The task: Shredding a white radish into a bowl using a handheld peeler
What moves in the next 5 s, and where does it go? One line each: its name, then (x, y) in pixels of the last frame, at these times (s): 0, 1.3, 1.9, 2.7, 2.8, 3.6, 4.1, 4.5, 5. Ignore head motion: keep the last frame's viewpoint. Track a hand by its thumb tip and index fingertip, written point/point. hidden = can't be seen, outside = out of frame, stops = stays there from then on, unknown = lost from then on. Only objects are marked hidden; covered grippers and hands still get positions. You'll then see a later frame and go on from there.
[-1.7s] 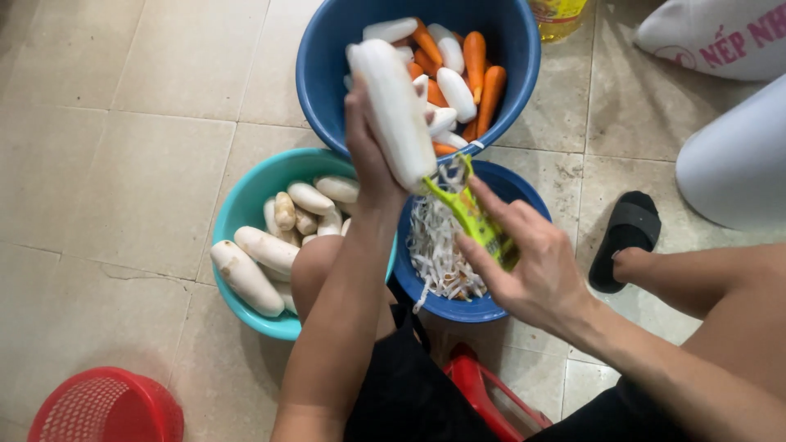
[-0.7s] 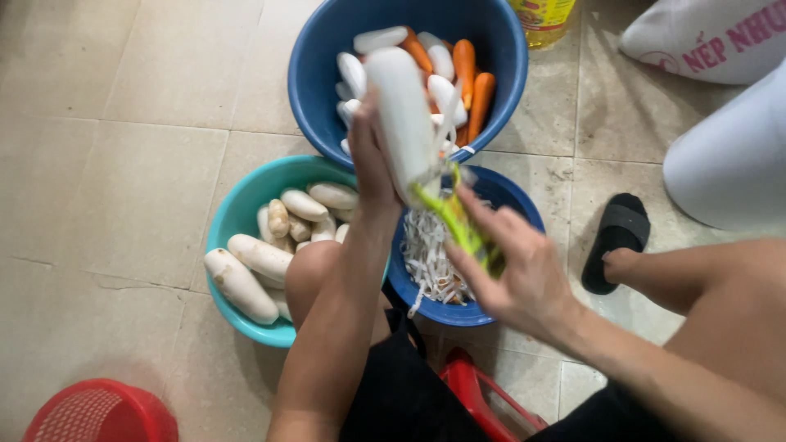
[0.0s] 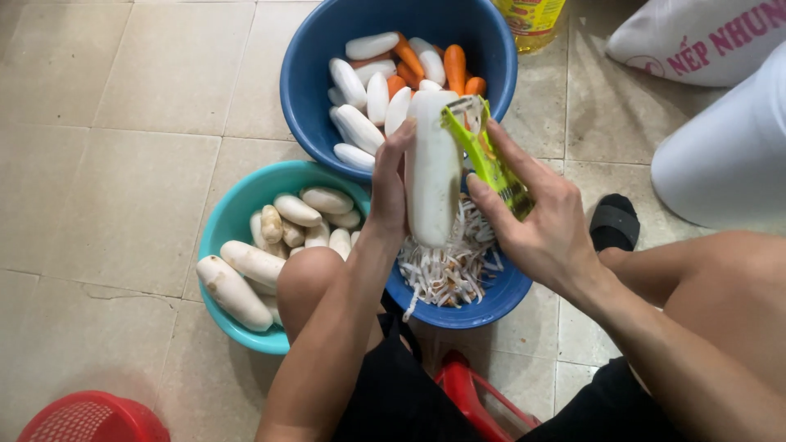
large white radish: (432, 168) (360, 129) (431, 173) (364, 133) (378, 150) (403, 191) (422, 175) (426, 175) (351, 131)
lime green handheld peeler: (488, 161) (455, 216) (484, 155) (450, 209) (485, 203) (534, 176) (475, 169) (480, 161) (449, 237)
left hand: (409, 123)/(440, 117) (313, 105)/(348, 80) (420, 134)/(440, 129) (322, 93)/(367, 70) (345, 93)/(398, 101) (394, 142)/(454, 129) (401, 124)/(432, 116) (413, 128)/(433, 97) (304, 103)/(336, 80)
right hand: (472, 185)/(490, 119) (444, 242)/(450, 179) (465, 180)/(483, 111) (452, 239)/(443, 180) (488, 195)/(458, 180) (540, 155)/(497, 168) (461, 198)/(474, 131) (465, 189)/(480, 123) (447, 267)/(448, 203)

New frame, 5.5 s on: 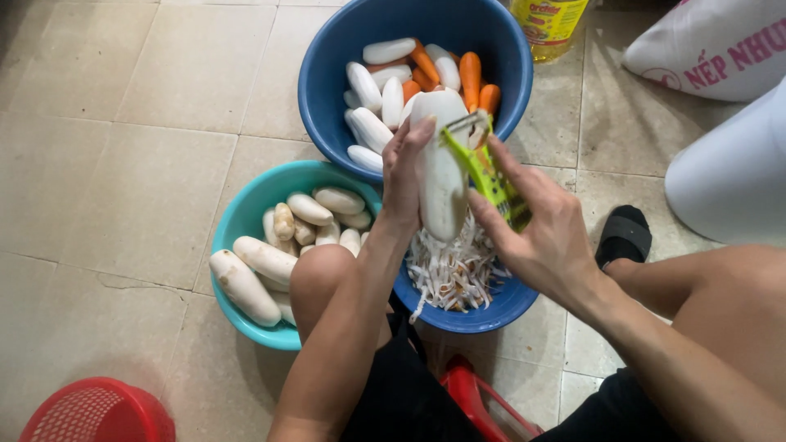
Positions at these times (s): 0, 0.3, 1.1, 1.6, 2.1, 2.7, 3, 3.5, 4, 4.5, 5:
large white radish: (440, 166) (392, 136) (452, 176) (431, 155) (415, 145) (454, 173) (410, 130) (427, 156) (454, 173) (375, 125) (449, 170)
lime green handheld peeler: (485, 172) (458, 241) (508, 157) (478, 195) (479, 201) (508, 157) (465, 221) (487, 179) (502, 155) (458, 244) (498, 156)
left hand: (433, 125)/(443, 115) (358, 104)/(375, 89) (442, 130)/(463, 115) (412, 112)/(428, 113) (385, 104)/(426, 105) (446, 131)/(466, 106) (381, 106)/(400, 93) (403, 114)/(428, 101) (444, 130)/(465, 104) (333, 100)/(361, 78) (435, 128)/(453, 121)
right hand: (472, 200)/(492, 134) (453, 271)/(455, 206) (491, 184)/(511, 119) (469, 223)/(484, 161) (468, 224)/(483, 158) (492, 184)/(513, 117) (454, 252)/(466, 186) (470, 208)/(489, 138) (487, 183)/(510, 115) (449, 274)/(456, 213) (482, 180)/(504, 115)

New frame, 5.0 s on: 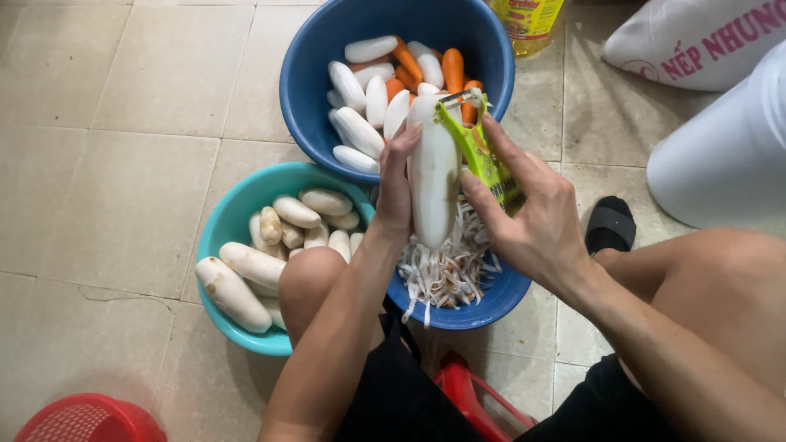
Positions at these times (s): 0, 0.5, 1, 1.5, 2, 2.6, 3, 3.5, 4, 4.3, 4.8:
large white radish: (434, 169) (413, 150) (385, 141) (430, 169) (436, 170) (390, 143) (434, 164) (388, 148) (391, 139) (380, 149) (396, 155)
lime green handheld peeler: (481, 155) (457, 199) (458, 199) (478, 154) (483, 155) (463, 209) (483, 170) (467, 209) (455, 258) (466, 245) (482, 210)
left hand: (418, 128)/(436, 120) (389, 116)/(406, 109) (344, 106)/(383, 87) (411, 122)/(434, 95) (421, 125)/(435, 114) (355, 101)/(409, 96) (422, 124)/(431, 91) (348, 105)/(396, 89) (355, 102)/(391, 94) (334, 112)/(374, 105) (355, 112)/(396, 104)
right hand: (466, 179)/(485, 113) (445, 225)/(460, 161) (448, 225)/(460, 160) (463, 182)/(485, 114) (467, 182)/(486, 114) (453, 235)/(464, 170) (470, 201)/(493, 130) (458, 231)/(469, 165) (450, 284)/(455, 225) (462, 275)/(464, 224) (472, 229)/(478, 176)

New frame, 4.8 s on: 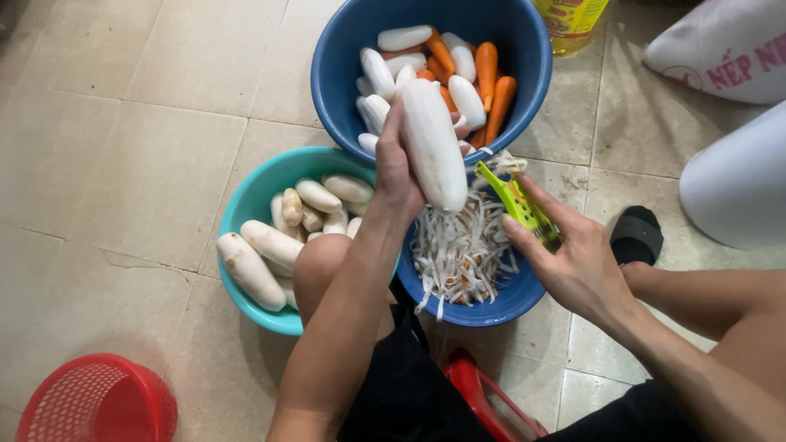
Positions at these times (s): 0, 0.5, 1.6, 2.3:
large white radish: (434, 145) (419, 137) (410, 137) (419, 145)
lime green handheld peeler: (519, 206) (491, 242) (495, 214) (498, 207)
left hand: (398, 97)/(439, 92) (379, 89)/(383, 92) (405, 84)/(382, 108) (417, 99)/(379, 125)
right hand: (508, 224)/(518, 172) (483, 269)/(485, 209) (486, 245)/(496, 188) (487, 233)/(495, 181)

